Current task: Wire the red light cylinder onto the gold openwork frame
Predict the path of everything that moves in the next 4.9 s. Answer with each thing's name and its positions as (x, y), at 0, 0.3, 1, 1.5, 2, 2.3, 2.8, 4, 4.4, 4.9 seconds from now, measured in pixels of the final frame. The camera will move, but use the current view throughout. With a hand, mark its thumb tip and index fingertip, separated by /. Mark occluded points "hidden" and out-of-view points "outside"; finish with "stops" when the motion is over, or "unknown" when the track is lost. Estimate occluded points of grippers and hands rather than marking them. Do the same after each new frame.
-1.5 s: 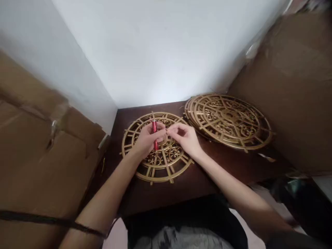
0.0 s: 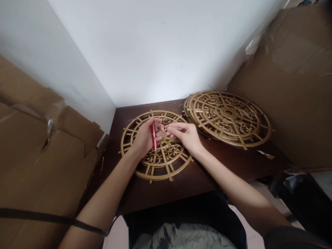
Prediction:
red metallic cylinder: (154, 136) (153, 135) (158, 141) (158, 141) (158, 141) (158, 141) (158, 141) (157, 143) (157, 143) (156, 141)
left hand: (157, 118)/(162, 122) (155, 121)/(162, 121) (167, 127)/(169, 126) (168, 128)/(169, 124) (168, 128)/(168, 125) (168, 128)/(168, 126) (168, 128)/(168, 124) (169, 130)/(168, 125) (169, 130)/(168, 126) (163, 124)/(160, 123)
right hand: (167, 129)/(166, 127) (167, 129)/(166, 127) (168, 128)/(165, 133) (168, 128)/(164, 130) (168, 129)/(163, 130) (169, 127)/(165, 125) (169, 127)/(166, 126) (169, 128)/(166, 127) (169, 127)/(166, 126) (177, 120)/(174, 127)

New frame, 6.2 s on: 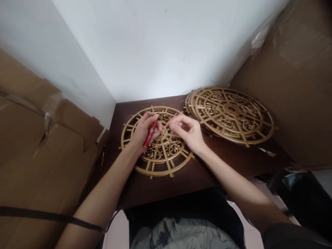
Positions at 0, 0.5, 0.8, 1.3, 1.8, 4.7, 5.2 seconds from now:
red metallic cylinder: (151, 133) (149, 129) (151, 131) (154, 132) (155, 133) (157, 136) (157, 135)
right hand: (170, 126)/(170, 126) (161, 143)/(159, 141) (157, 148)/(157, 147) (157, 148)/(157, 147) (160, 146)/(166, 151) unknown

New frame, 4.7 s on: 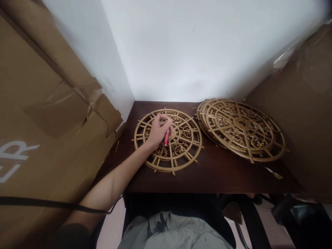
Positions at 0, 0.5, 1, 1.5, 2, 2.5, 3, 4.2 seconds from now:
red metallic cylinder: (167, 135) (167, 135) (162, 131) (162, 131) stops
left hand: (172, 120)/(168, 121) (172, 120)/(167, 121) (169, 116)/(165, 119) (170, 116)/(165, 118) (169, 117)/(165, 118) (168, 116)/(164, 118) stops

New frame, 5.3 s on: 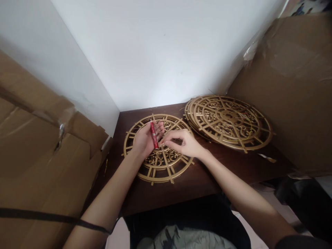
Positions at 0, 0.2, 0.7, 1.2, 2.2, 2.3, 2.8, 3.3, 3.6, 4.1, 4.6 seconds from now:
red metallic cylinder: (154, 136) (157, 138) (155, 138) (155, 138) (155, 138) (155, 138) (157, 142) (159, 145) stops
left hand: (152, 122)/(157, 123) (159, 123)/(163, 125) (167, 131)/(163, 125) (167, 133)/(163, 125) (167, 132)/(163, 125) (167, 132)/(164, 125) (165, 128)/(167, 125) (170, 132)/(172, 125) (170, 133)/(170, 126) stops
right hand: (166, 143)/(163, 146) (167, 134)/(165, 138) (168, 132)/(167, 135) (167, 133)/(167, 134) (167, 134)/(167, 133) (166, 134)/(168, 133) (169, 130)/(171, 130) stops

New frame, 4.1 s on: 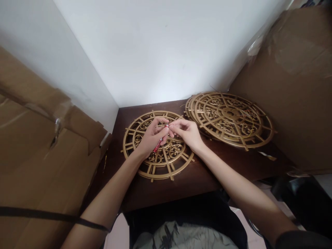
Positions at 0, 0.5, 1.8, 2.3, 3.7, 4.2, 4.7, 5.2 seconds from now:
red metallic cylinder: (159, 142) (160, 142) (159, 142) (159, 142) (152, 134) (154, 135) (157, 139) (159, 140)
left hand: (170, 129)/(169, 123) (171, 129)/(170, 124) (171, 129)/(171, 126) (171, 130)/(170, 125) (157, 120)/(155, 119) (161, 121)/(157, 121) (162, 121)/(159, 121) (163, 123)/(160, 122)
right hand: (170, 127)/(169, 127) (169, 127)/(169, 127) (169, 128)/(169, 128) (169, 128)/(168, 128) (168, 132)/(166, 129) (160, 151)/(160, 151) (158, 152)/(161, 153) (163, 151)/(164, 153)

